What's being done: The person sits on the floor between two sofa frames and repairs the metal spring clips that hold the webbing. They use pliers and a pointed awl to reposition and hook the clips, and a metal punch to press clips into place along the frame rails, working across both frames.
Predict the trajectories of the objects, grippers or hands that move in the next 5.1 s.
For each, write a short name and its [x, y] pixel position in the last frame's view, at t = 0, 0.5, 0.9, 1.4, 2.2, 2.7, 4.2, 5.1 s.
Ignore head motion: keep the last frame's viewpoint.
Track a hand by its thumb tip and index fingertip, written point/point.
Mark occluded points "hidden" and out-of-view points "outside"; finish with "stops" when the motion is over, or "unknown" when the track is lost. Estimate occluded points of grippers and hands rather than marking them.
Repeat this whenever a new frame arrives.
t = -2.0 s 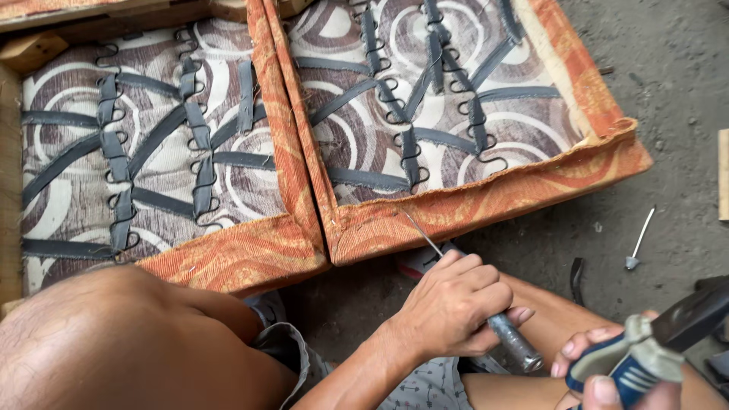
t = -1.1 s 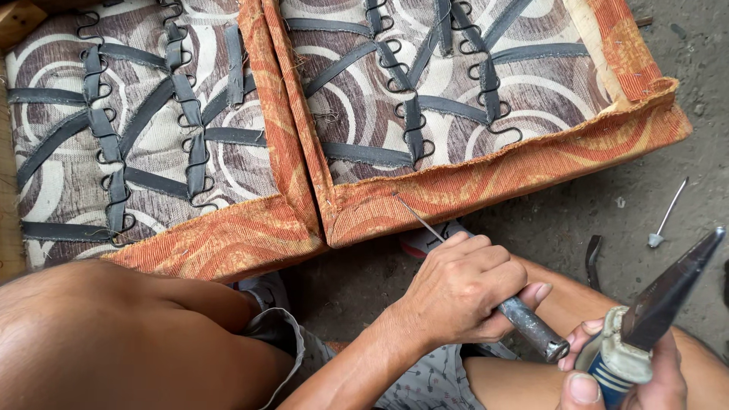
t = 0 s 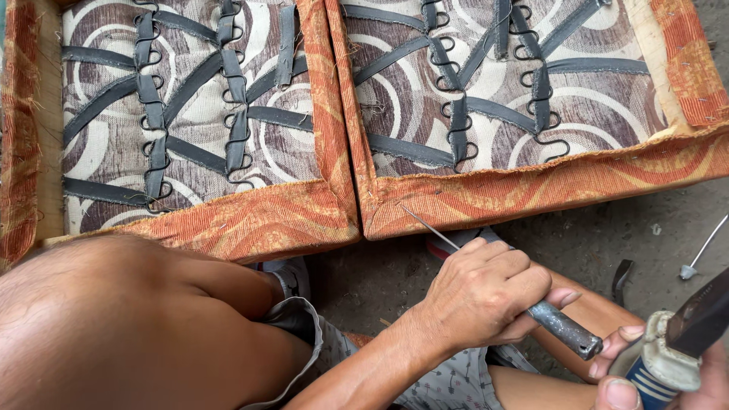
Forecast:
long pointed awl with dark metal handle: [507, 287] [502, 282] [503, 258] [502, 255] [511, 281] [505, 276] [494, 270] [446, 283]
needle-nose pliers with blue and gray handles: [670, 353] [656, 348] [718, 402] [723, 386] [728, 364] [678, 366] [622, 364] [667, 364]
left hand: [560, 303]/[522, 297] [551, 298]/[516, 294] [566, 254]/[512, 267] [560, 245]/[516, 258] [552, 310]/[533, 298] [567, 286]/[516, 290] [541, 277]/[502, 285] [467, 311]/[457, 307]
right hand: [614, 365]/[651, 343] [597, 367]/[634, 341] [641, 373]/[659, 346] [664, 378]/[683, 352] [645, 375]/[659, 368] [599, 374]/[627, 349] [607, 372]/[659, 306] [602, 382]/[665, 341]

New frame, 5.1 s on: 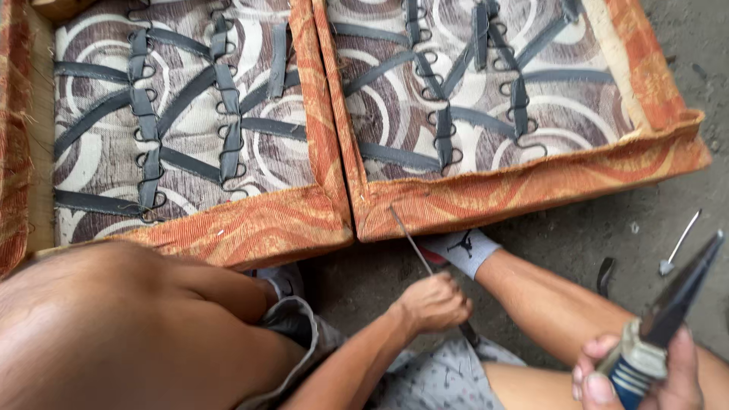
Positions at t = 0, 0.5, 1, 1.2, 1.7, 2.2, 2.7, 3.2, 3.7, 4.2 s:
long pointed awl with dark metal handle: [437, 285] [492, 273] [455, 296] [454, 290] [458, 293] [485, 232] [481, 205] [458, 242] [478, 296] [429, 340]
needle-nose pliers with blue and gray handles: [644, 347] [701, 379] [611, 335] [605, 330] [595, 330] [642, 311] [649, 259] [639, 246] [689, 292] [420, 244]
left hand: [459, 311]/[449, 308] [527, 294]/[512, 285] [507, 300]/[472, 307] [501, 291]/[473, 296] [507, 296]/[473, 302] [521, 245]/[510, 236] [508, 207]/[508, 202] [487, 255]/[484, 252] [512, 325]/[506, 306] [455, 376]/[455, 358]
right hand: [587, 368]/[641, 326] [624, 371]/[612, 394] [553, 352]/[603, 305] [554, 353]/[600, 307] [549, 350]/[594, 305] [592, 330]/[607, 325] [603, 280]/[644, 243] [609, 270]/[660, 238] [663, 319]/[682, 242] [434, 270]/[427, 250]

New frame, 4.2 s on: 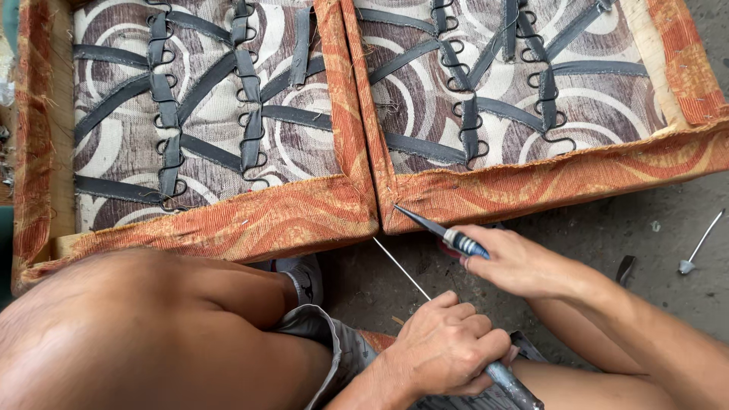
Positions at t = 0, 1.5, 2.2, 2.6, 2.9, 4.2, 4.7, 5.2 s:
long pointed awl with dark metal handle: [465, 335] [458, 320] [459, 320] [472, 328] [464, 331] [461, 297] [449, 283] [338, 182]
needle-nose pliers with blue and gray handles: [451, 237] [437, 253] [457, 251] [436, 253] [440, 251] [460, 254] [459, 238] [462, 169]
left hand: [493, 372]/[494, 354] [517, 330]/[473, 338] [517, 339]/[475, 343] [535, 345]/[490, 349] [525, 341]/[480, 349] [522, 309]/[481, 321] [494, 274]/[466, 285] [368, 140]/[371, 183]
right hand: [467, 264]/[457, 244] [433, 274]/[427, 265] [450, 270]/[455, 271] [422, 257]/[432, 255] [427, 265]/[422, 263] [458, 284]/[448, 282] [469, 266]/[452, 258] [483, 234]/[484, 152]

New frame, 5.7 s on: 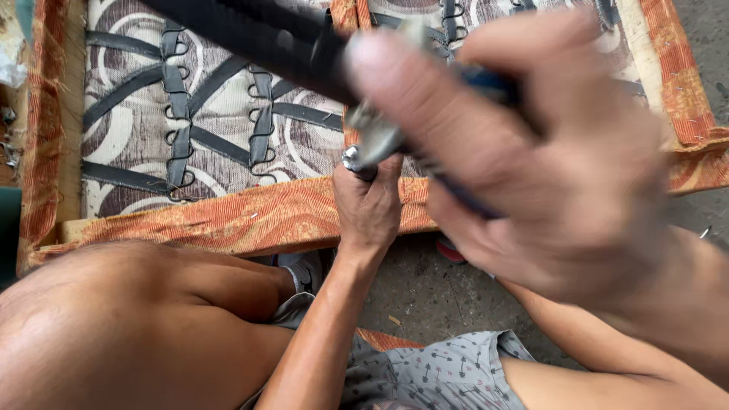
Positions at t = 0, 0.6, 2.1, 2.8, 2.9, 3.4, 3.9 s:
long pointed awl with dark metal handle: [361, 164] [298, 201] [242, 123] [317, 163] [325, 165] [331, 173] [300, 163]
needle-nose pliers with blue and gray handles: [382, 91] [436, 214] [401, 247] [410, 251] [408, 247] [389, 248] [412, 244]
left hand: [394, 149]/[406, 151] [242, 193]/[265, 193] [271, 111]/[290, 124] [340, 151]/[346, 159] [348, 155]/[353, 162] [354, 163]/[359, 167] [317, 156]/[323, 156]
right hand: [415, 138]/[315, 60] [444, 248]/[425, 216] [399, 264]/[394, 264] [405, 274]/[397, 268] [405, 267]/[395, 265] [371, 257]/[371, 259] [401, 267]/[396, 247]

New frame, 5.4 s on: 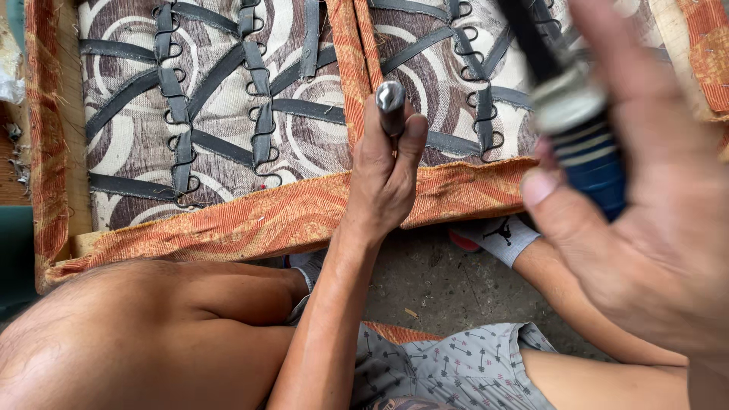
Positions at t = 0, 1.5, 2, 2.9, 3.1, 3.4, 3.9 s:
long pointed awl with dark metal handle: [391, 108] [290, 172] [292, 179] [304, 173] [302, 173] [298, 173] [293, 172]
needle-nose pliers with blue and gray handles: [567, 102] [468, 140] [453, 137] [368, 130] [65, 159] [27, 160] [259, 111]
left hand: [419, 122]/[410, 121] [251, 158]/[241, 156] [228, 155]/[258, 182] [285, 154]/[289, 175] [320, 160]/[320, 173] [337, 165]/[337, 167] [247, 145]/[265, 163]
right hand: [515, 170]/[548, 13] [483, 187]/[467, 106] [460, 184]/[447, 100] [396, 180]/[361, 86] [202, 196]/[18, 145] [155, 171]/[71, 174] [328, 148]/[252, 101]

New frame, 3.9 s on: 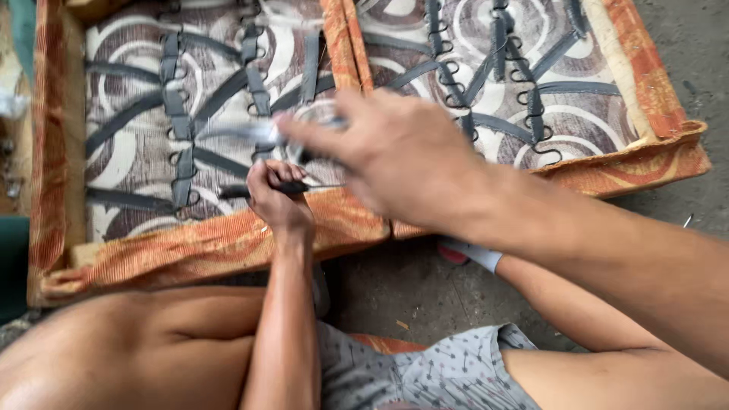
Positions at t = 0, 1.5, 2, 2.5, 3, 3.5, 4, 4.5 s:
long pointed awl with dark metal handle: [294, 188] [302, 183] [329, 10] [337, 213] [381, 255] [422, 174] [368, 127] [377, 130]
needle-nose pliers with blue and gray handles: [285, 131] [454, 187] [415, 230] [397, 232] [393, 237] [471, 268] hidden hidden
left hand: [253, 163]/[268, 179] [247, 156]/[261, 160] outside/[345, 0] [419, 349]/[401, 329] [457, 350]/[436, 359] [453, 190]/[434, 136] [404, 144]/[358, 122] [395, 146]/[365, 118]
right hand: [339, 163]/[281, 123] [448, 214]/[458, 175] [425, 250]/[408, 241] [401, 245]/[380, 250] [381, 253]/[384, 270] [438, 239]/[438, 219] [462, 200]/[428, 197] [465, 211]/[453, 200]

